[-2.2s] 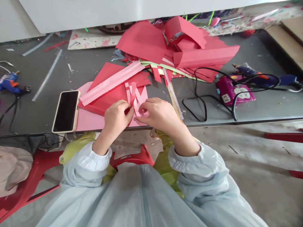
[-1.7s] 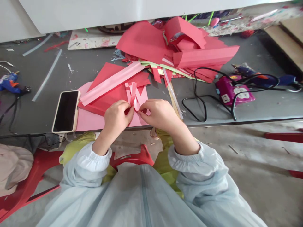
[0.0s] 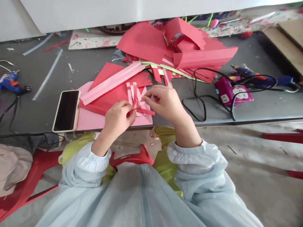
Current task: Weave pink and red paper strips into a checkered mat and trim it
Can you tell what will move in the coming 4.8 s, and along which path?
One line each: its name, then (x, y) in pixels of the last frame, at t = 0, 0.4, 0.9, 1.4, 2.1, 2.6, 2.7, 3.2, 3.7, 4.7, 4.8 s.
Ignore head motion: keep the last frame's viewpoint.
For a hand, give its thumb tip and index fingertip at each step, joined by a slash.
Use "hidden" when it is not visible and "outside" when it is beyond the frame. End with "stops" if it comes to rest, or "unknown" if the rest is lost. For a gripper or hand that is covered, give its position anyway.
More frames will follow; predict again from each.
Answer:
red paper strip: (143, 111) (143, 111) (145, 111) (144, 109) (144, 106) (144, 106) (144, 106) (146, 106) (146, 106) (146, 104) (146, 102)
left hand: (133, 110)/(134, 111) (131, 110)/(133, 110) (133, 112)/(134, 113) (133, 114)/(128, 121) (140, 123)/(139, 126) (143, 118)/(143, 111) (143, 119)/(144, 112) (140, 112)/(140, 110) (141, 113)/(141, 111) (140, 107)/(137, 111) (140, 107)/(137, 111)
right hand: (144, 98)/(144, 102) (140, 115)/(144, 111) (148, 115)/(149, 110) (154, 111)/(150, 110) (159, 103)/(148, 99) (149, 101)/(148, 98) (149, 101)/(147, 97) (154, 102)/(151, 97) (155, 104)/(153, 102) (155, 102)/(151, 102) (158, 100)/(154, 99)

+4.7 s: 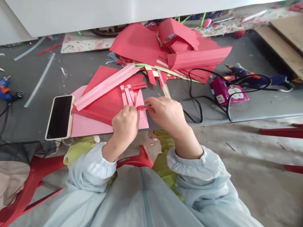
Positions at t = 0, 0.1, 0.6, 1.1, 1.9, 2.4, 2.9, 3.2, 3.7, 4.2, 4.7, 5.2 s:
red paper strip: (142, 107) (142, 105) (133, 102) (133, 100) (136, 109) (141, 108) (139, 109) (139, 109) (140, 109) (135, 107) stops
left hand: (135, 111)/(133, 115) (135, 110)/(133, 114) (135, 109)/(132, 114) (135, 109)/(132, 113) (134, 113)/(133, 110) (131, 115)/(134, 107) (136, 125)/(140, 121) (136, 130)/(141, 129) (136, 122)/(136, 116) (137, 119)/(136, 111) (134, 118)/(134, 111) (134, 117)/(134, 111)
right hand: (150, 105)/(147, 105) (153, 103)/(149, 102) (141, 116)/(142, 112) (145, 105)/(143, 108) (142, 110)/(142, 110) (146, 103)/(148, 108) (144, 110)/(141, 107) (144, 110)/(142, 108) (145, 109)/(142, 108) (144, 102)/(140, 104) (143, 108)/(141, 106) (145, 109)/(146, 104)

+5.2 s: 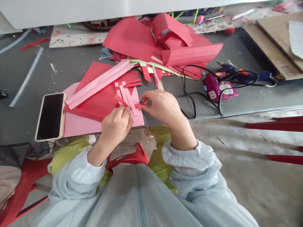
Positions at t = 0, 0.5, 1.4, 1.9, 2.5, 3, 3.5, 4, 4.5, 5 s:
left hand: (129, 115)/(129, 108) (130, 115)/(129, 109) (133, 111)/(127, 111) (127, 111)/(127, 110) (126, 111)/(126, 111) (130, 112)/(129, 112) (128, 111)/(128, 103) (128, 112)/(127, 103) (128, 110)/(127, 104) (129, 109)/(127, 105)
right hand: (140, 107)/(142, 102) (140, 106)/(142, 100) (138, 102)/(138, 103) (139, 100)/(139, 99) (138, 104)/(137, 106) (138, 91)/(136, 95) (139, 109)/(137, 108) (137, 114)/(138, 108) (136, 114)/(137, 110) (134, 107)/(131, 108)

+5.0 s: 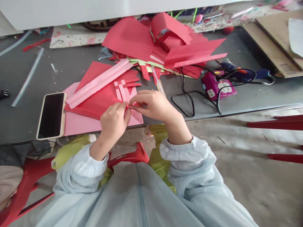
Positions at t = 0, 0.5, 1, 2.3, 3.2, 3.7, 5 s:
left hand: (128, 108)/(127, 104) (126, 108)/(127, 103) (125, 109)/(126, 104) (108, 116)/(118, 118) (127, 115)/(131, 111) (126, 114)/(129, 110) (106, 109)/(114, 113)
right hand: (133, 106)/(130, 106) (136, 99)/(136, 101) (135, 101)/(134, 101) (136, 110)/(134, 112) (137, 109)/(135, 110) (135, 100)/(136, 101) (136, 111)/(133, 113)

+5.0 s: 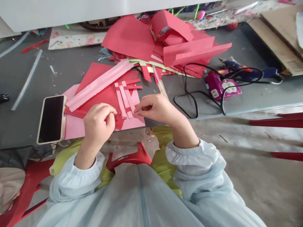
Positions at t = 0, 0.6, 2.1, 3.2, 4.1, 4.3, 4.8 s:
red paper strip: (130, 113) (131, 110) (132, 109) (133, 109) (133, 107) (134, 105) (131, 105)
left hand: (107, 113)/(115, 116) (129, 127)/(139, 122) (136, 128)/(141, 123) (137, 128)/(142, 122) (136, 130)/(141, 124) (136, 129)/(142, 123) (134, 127)/(134, 114)
right hand: (138, 113)/(134, 116) (141, 107)/(140, 105) (144, 108)/(143, 103) (145, 110)/(141, 108) (139, 105)/(137, 105) (139, 101)/(137, 100) (136, 103)/(133, 102)

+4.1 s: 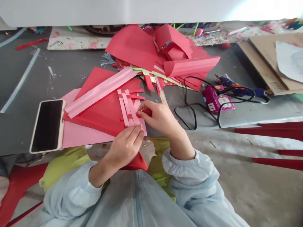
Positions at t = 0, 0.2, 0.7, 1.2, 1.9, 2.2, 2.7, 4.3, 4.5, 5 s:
pink and red woven paper mat: (128, 105) (129, 105) (127, 105) (127, 104) (127, 105) (127, 103) (126, 104) (114, 126) (117, 122) (124, 110)
red paper strip: (135, 115) (136, 113) (133, 113) (132, 108) (131, 100) (132, 99) (131, 100) (129, 128) (130, 123) (137, 111)
left hand: (139, 139)/(143, 132) (138, 137)/(144, 132) (136, 136)/(138, 123) (133, 134)/(137, 126) (132, 134)/(136, 126) (132, 134)/(136, 126) (124, 129)/(128, 122) (123, 130)/(126, 135) (125, 129)/(127, 131) (114, 120)/(101, 133)
right hand: (141, 114)/(140, 113) (142, 109)/(140, 108) (139, 111)/(136, 110) (139, 105)/(136, 103) (134, 99)/(135, 98) (136, 97)/(137, 95) (139, 98)/(136, 96) (108, 113)/(119, 112) (110, 112)/(122, 113) (123, 92)/(134, 102)

